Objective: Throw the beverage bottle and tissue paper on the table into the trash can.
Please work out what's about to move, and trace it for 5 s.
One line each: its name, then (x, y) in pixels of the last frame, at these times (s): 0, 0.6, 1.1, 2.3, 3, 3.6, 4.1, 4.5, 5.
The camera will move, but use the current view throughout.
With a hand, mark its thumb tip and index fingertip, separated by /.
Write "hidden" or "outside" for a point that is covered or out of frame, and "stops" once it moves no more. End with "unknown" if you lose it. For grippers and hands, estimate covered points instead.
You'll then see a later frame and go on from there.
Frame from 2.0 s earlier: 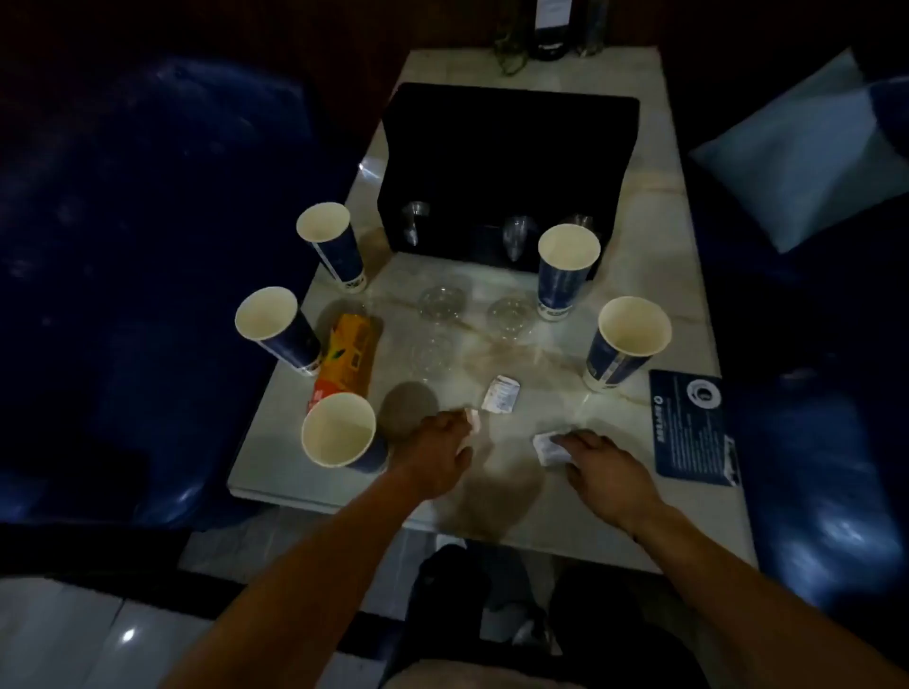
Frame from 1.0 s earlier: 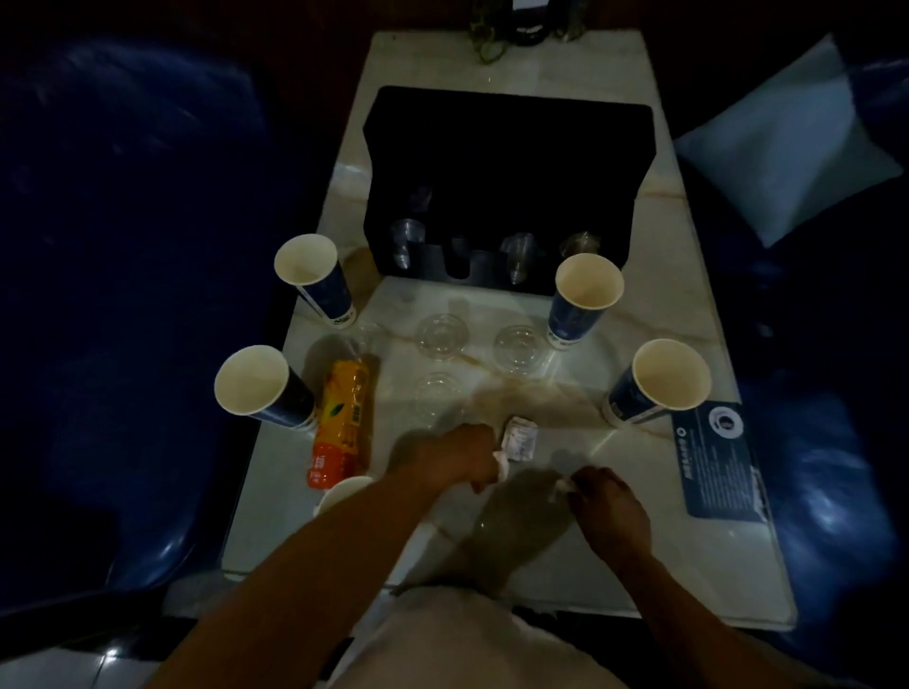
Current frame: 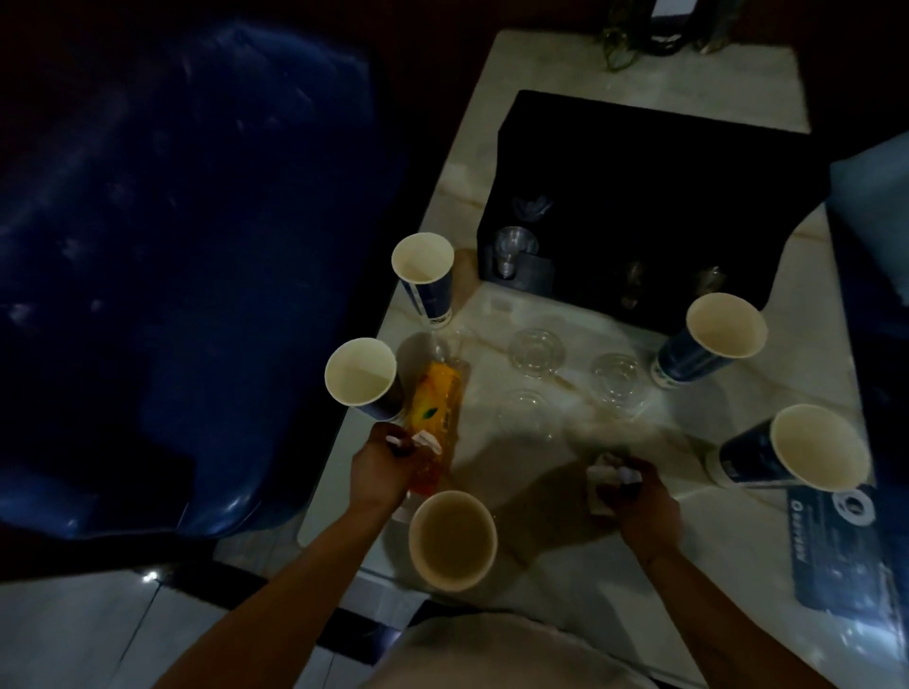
orange beverage bottle: (432, 423) (445, 417) (468, 388) outside outside outside outside outside outside
small crumpled white tissue: (425, 443) (446, 453) (461, 434) outside outside outside outside hidden hidden
crumpled white tissue: (606, 480) (606, 486) (634, 491) outside outside outside outside outside outside
folded white tissue: (602, 494) (602, 502) (618, 496) outside outside outside outside hidden hidden
left hand: (426, 449)/(407, 441) (452, 455)/(422, 438) (460, 442)/(435, 398) outside outside outside outside outside outside
right hand: (603, 482)/(623, 460) (610, 488)/(624, 470) (629, 488)/(634, 469) outside outside outside outside outside outside

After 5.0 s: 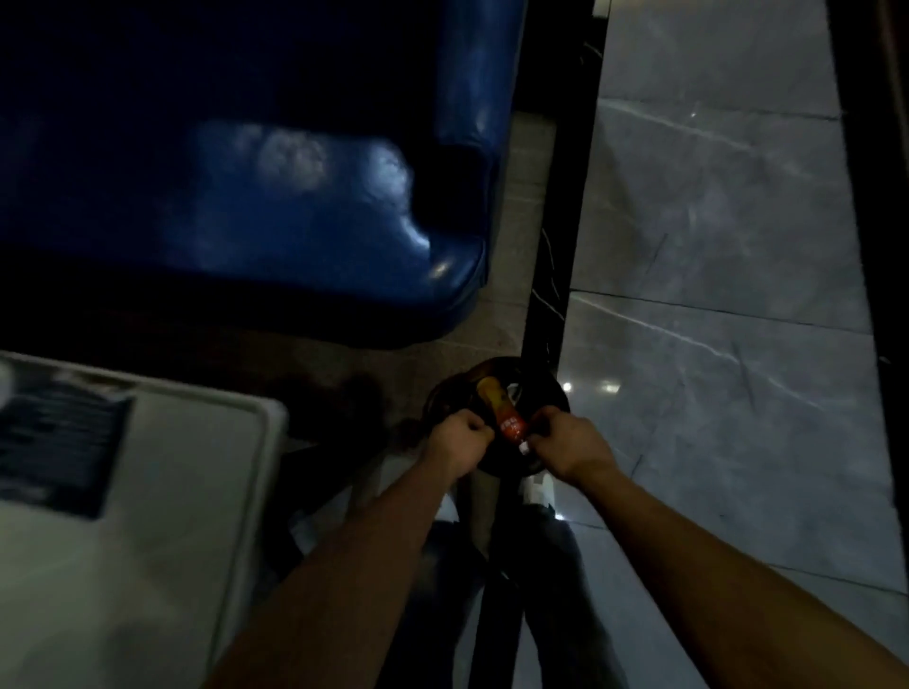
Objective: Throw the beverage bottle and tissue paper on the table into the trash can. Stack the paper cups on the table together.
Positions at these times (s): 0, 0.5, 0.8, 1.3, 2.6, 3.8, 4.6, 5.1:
left hand: (488, 433)/(483, 430) (482, 497)/(484, 482) (431, 621)/(424, 580) outside unknown
right hand: (530, 429)/(533, 420) (583, 499)/(573, 450) (608, 595)/(584, 515) outside/(335, 642) unknown

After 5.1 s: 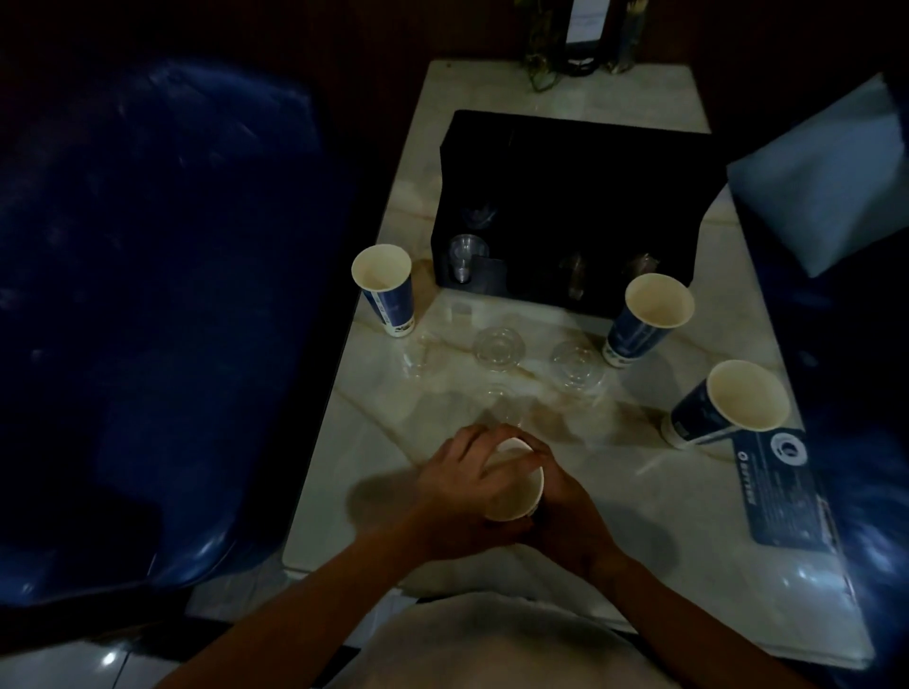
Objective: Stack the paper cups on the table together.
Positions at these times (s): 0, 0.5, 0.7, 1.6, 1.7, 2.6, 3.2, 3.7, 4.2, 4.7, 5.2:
blue paper cup: (514, 486) (506, 479) (502, 479) (501, 477) (501, 476) (513, 486) (533, 486) (653, 503) (665, 516) stops
blue paper cup: (386, 288) (386, 288) (386, 288) (394, 303) (405, 319) (503, 461) (528, 477) (647, 497) (659, 515) stops
left hand: (529, 521)/(534, 450) (474, 386)/(477, 358) (429, 305)/(423, 269) (402, 330)/(404, 271) (407, 342)/(405, 273) (513, 518)/(533, 441) (554, 524)/(564, 458) (676, 559)/(692, 470) (684, 503)/(687, 433) (675, 343)/(692, 281) (671, 351)/(691, 287)
right hand: (494, 516)/(506, 447) (485, 530)/(507, 430) (479, 525)/(502, 426) (478, 527)/(502, 427) (479, 530)/(503, 428) (473, 525)/(505, 435) (506, 525)/(540, 437) (623, 543)/(668, 456) (708, 538)/(706, 473) (707, 421)/(728, 345) (701, 434)/(710, 369)

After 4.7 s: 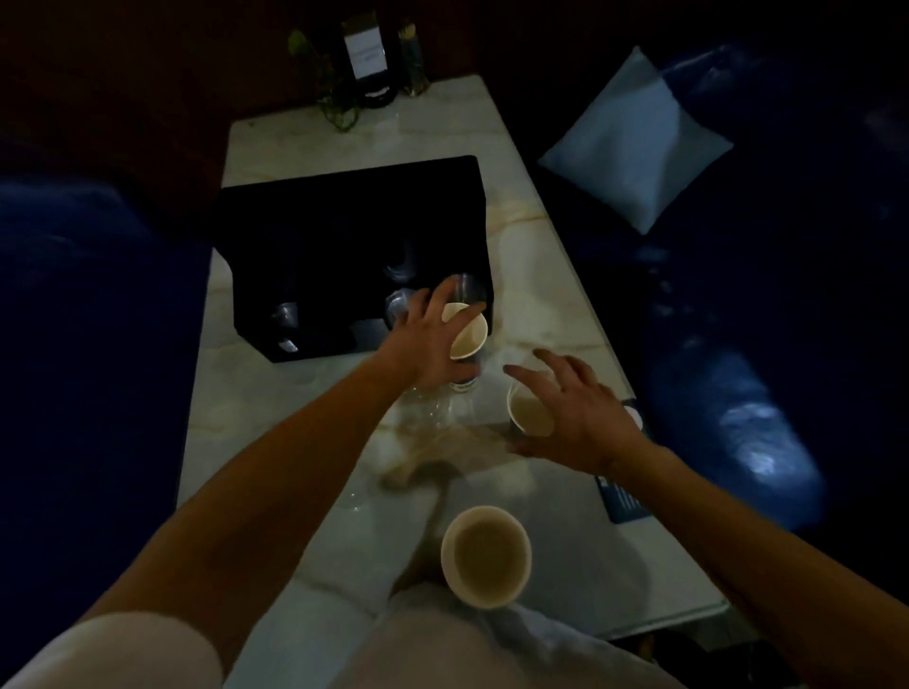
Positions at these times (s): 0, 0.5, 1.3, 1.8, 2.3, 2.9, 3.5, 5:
blue paper cup: (486, 555) (486, 555) (486, 555) (486, 555) (488, 557) (480, 562) (473, 561) (337, 491)
blue paper cup: (462, 340) (461, 346) (459, 502) (484, 548) (489, 553) (480, 558) hidden hidden
blue paper cup: (534, 408) (534, 417) (558, 465) (567, 491) (570, 505) (519, 560) (477, 557) (428, 471)
left hand: (475, 370)/(476, 306) (473, 380)/(472, 313) (456, 558)/(458, 432) (508, 616)/(507, 504) (514, 631)/(492, 501) (520, 623)/(479, 512) (510, 625)/(469, 509) (288, 509)/(261, 473)
right hand: (509, 444)/(512, 364) (519, 452)/(507, 388) (538, 499)/(532, 433) (536, 529)/(541, 454) (531, 539)/(548, 466) (490, 620)/(476, 521) (445, 606)/(440, 530) (375, 480)/(401, 433)

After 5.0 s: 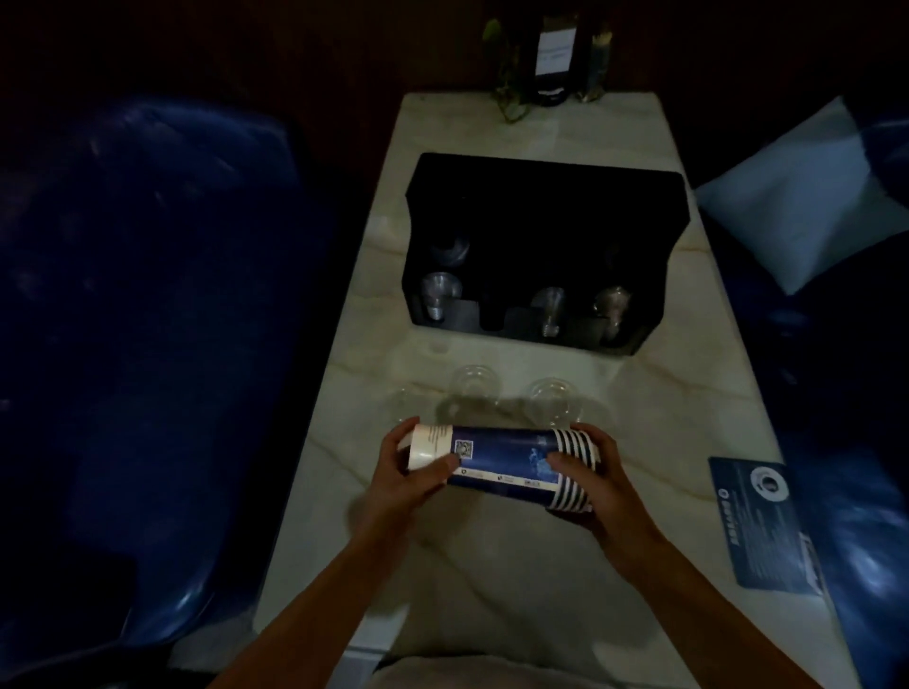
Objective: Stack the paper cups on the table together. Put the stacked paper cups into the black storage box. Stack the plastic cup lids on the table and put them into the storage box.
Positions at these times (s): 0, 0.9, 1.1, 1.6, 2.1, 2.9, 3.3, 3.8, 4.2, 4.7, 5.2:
blue paper cup: (494, 462) (407, 341) (407, 252) (426, 73) (444, 145) (450, 206) stops
blue paper cup: (588, 470) (440, 404) (428, 324) (443, 160) hidden hidden hidden hidden hidden hidden hidden
left hand: (454, 464)/(425, 423) (398, 317)/(373, 276) (401, 227)/(381, 173) (428, 62)/outside (452, 152)/(443, 95) (448, 215)/(458, 181) (450, 217)/(452, 176) (435, 225)/(435, 193) (407, 381)/(408, 369) (402, 453)/(393, 397) (410, 443)/(396, 399)
right hand: (547, 463)/(567, 425) (442, 366)/(453, 347) (481, 242)/(493, 223) (504, 180)/(518, 156) (509, 177)/(519, 153) (510, 178)/(520, 155) (511, 179)/(519, 155) (504, 222)/(512, 210) (474, 428)/(486, 395) (455, 494)/(466, 437) (465, 503)/(478, 451)

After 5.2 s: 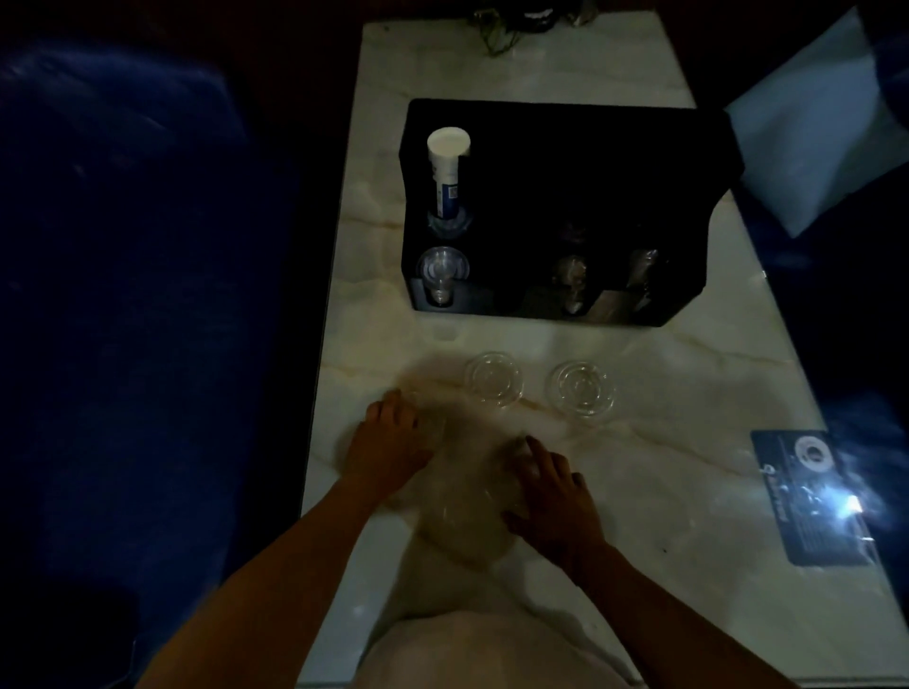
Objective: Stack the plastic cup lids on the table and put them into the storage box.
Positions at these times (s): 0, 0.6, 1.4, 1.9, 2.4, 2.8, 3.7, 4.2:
clear plastic cup lid: (403, 419) (443, 408) (496, 384) (500, 385) (500, 389) (480, 425) (526, 470) (525, 466)
clear plastic cup lid: (517, 462) (577, 430) (579, 384) (582, 391) (569, 396) (542, 439) (533, 472) (532, 468)
clear plastic cup lid: (494, 378) (494, 378) (494, 378) (503, 384) (504, 387) (484, 424) (530, 472) (530, 468)
clear plastic cup lid: (581, 388) (581, 388) (581, 388) (583, 395) (570, 400) (542, 443) (531, 475) (529, 471)
left hand: (432, 450)/(409, 400) (465, 434)/(449, 382) (501, 403)/(495, 358) (506, 404)/(498, 359) (506, 411)/(502, 363) (498, 445)/(478, 396) (529, 498)/(519, 442) (534, 506)/(529, 449)
right hand: (503, 513)/(510, 452) (552, 462)/(566, 404) (564, 412)/(587, 365) (568, 425)/(586, 375) (567, 426)/(580, 378) (541, 467)/(555, 414) (556, 514)/(596, 456) (555, 516)/(596, 454)

